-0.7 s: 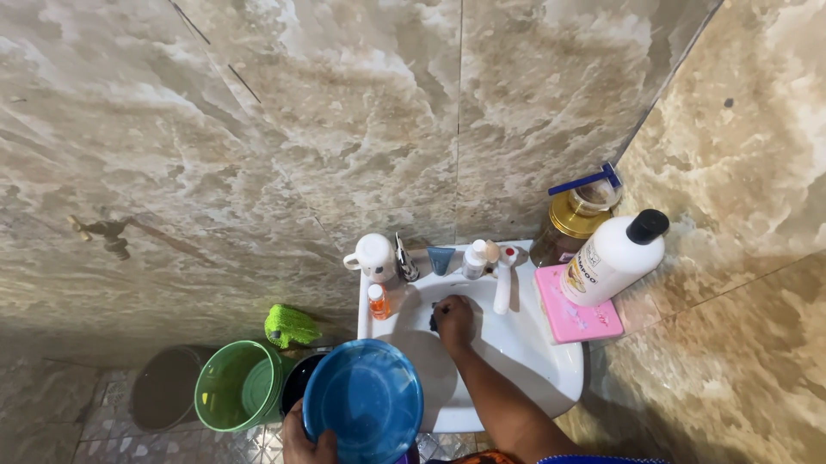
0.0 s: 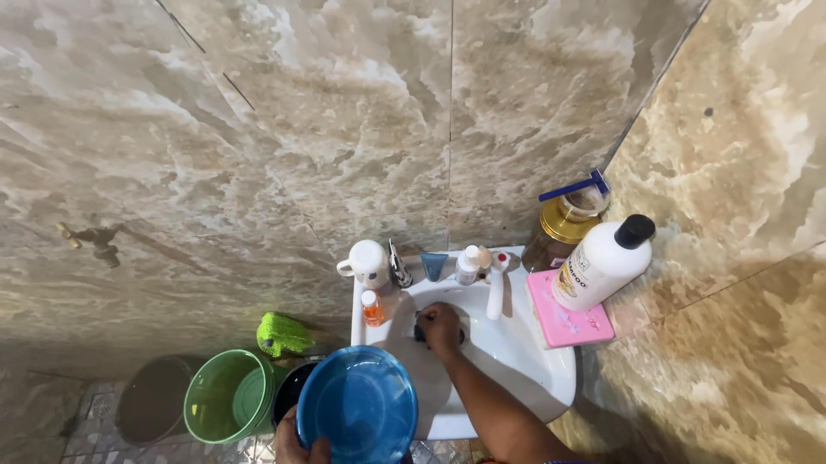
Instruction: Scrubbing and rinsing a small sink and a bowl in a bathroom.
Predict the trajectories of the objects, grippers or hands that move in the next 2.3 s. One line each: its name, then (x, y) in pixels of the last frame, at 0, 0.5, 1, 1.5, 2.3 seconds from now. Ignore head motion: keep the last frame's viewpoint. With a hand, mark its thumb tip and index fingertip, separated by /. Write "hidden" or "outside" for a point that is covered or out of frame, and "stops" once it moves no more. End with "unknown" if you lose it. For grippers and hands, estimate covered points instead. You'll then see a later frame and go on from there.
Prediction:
dark scrubbing pad: (422, 330) (406, 328) (413, 314) (436, 306) (440, 308)
right hand: (417, 317)/(421, 314) (406, 312)/(411, 309) (421, 298)/(425, 297) (447, 293)/(450, 292) (453, 293)/(457, 291)

